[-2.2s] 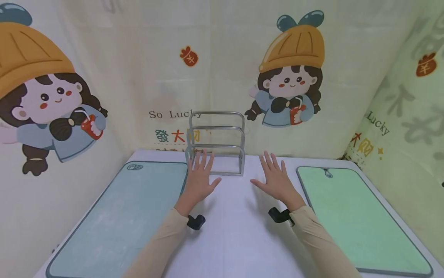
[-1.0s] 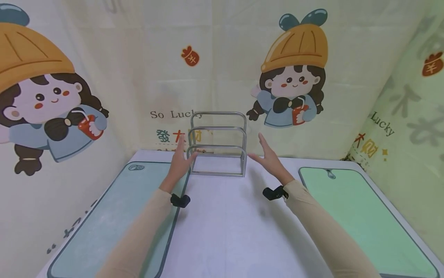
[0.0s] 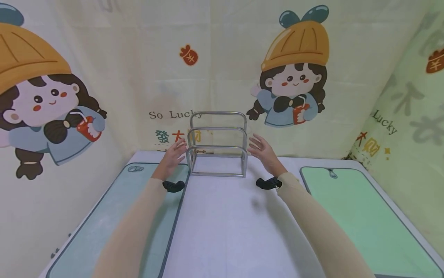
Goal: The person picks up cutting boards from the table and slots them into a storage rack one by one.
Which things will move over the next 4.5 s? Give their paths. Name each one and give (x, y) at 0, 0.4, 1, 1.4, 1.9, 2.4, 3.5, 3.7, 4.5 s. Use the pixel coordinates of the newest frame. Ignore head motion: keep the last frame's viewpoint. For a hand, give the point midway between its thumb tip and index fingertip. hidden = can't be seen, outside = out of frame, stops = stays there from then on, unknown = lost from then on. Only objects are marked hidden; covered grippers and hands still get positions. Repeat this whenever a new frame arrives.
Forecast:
metal wire storage rack: (218, 144) (218, 144) (217, 144) (218, 145) (218, 145) (220, 145) (229, 146) (230, 146) (236, 147)
left hand: (183, 143) (187, 142) (190, 143) (190, 143) (191, 144) (192, 145) (203, 146) (204, 146) (209, 148)
right hand: (251, 141) (248, 141) (243, 142) (243, 143) (243, 145) (244, 145) (255, 146) (256, 147) (262, 147)

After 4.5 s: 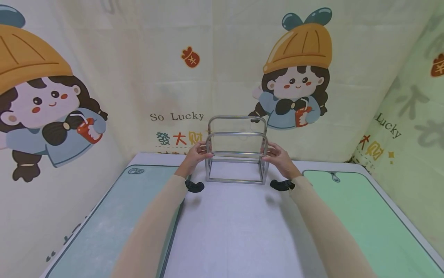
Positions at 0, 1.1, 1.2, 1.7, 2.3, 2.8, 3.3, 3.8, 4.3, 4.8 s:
metal wire storage rack: (237, 149) (241, 150) (241, 150) (241, 150) (246, 151) (249, 152) (253, 153) (256, 153) stops
left hand: (210, 150) (214, 150) (214, 150) (215, 150) (219, 152) (223, 152) (226, 153) (229, 153) stops
right hand: (264, 150) (269, 150) (269, 151) (269, 150) (273, 151) (278, 153) (282, 153) (285, 153) stops

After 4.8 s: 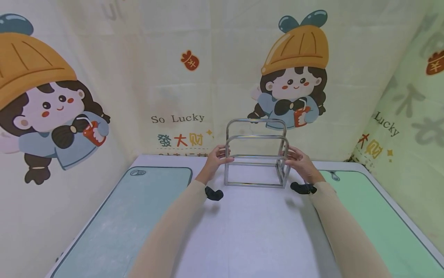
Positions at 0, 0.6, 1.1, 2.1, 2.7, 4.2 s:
left hand: (230, 154) (230, 153) (228, 150) (214, 147) unknown
right hand: (286, 153) (287, 154) (290, 149) (284, 140) (250, 158) (220, 180)

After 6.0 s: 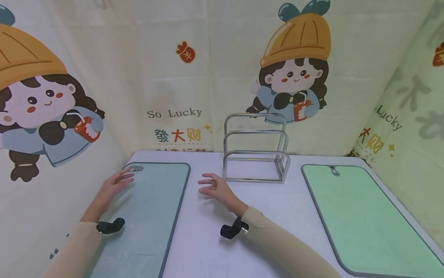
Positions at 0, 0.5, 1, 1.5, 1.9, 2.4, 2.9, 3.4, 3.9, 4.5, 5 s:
left hand: (127, 175) (118, 175) (110, 176) (107, 181) (105, 183) (104, 183) (101, 183) (98, 191) stops
right hand: (199, 184) (196, 187) (190, 190) (187, 195) (186, 200) (185, 202) (184, 202) (183, 202) (181, 203) (177, 203) (178, 206)

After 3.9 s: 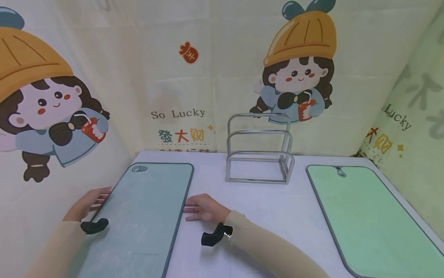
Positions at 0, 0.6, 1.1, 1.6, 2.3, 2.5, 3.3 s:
left hand: (105, 193) (106, 192) (105, 190) (105, 191) (104, 194) (105, 194) (100, 201)

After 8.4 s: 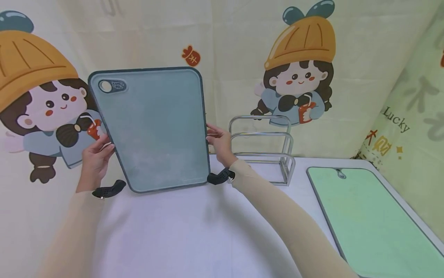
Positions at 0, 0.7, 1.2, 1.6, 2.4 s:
blue-gray cutting board: (157, 130) (163, 121) (171, 113) (176, 107) (196, 103)
right hand: (205, 130) (213, 122) (221, 116) (226, 110) (243, 106)

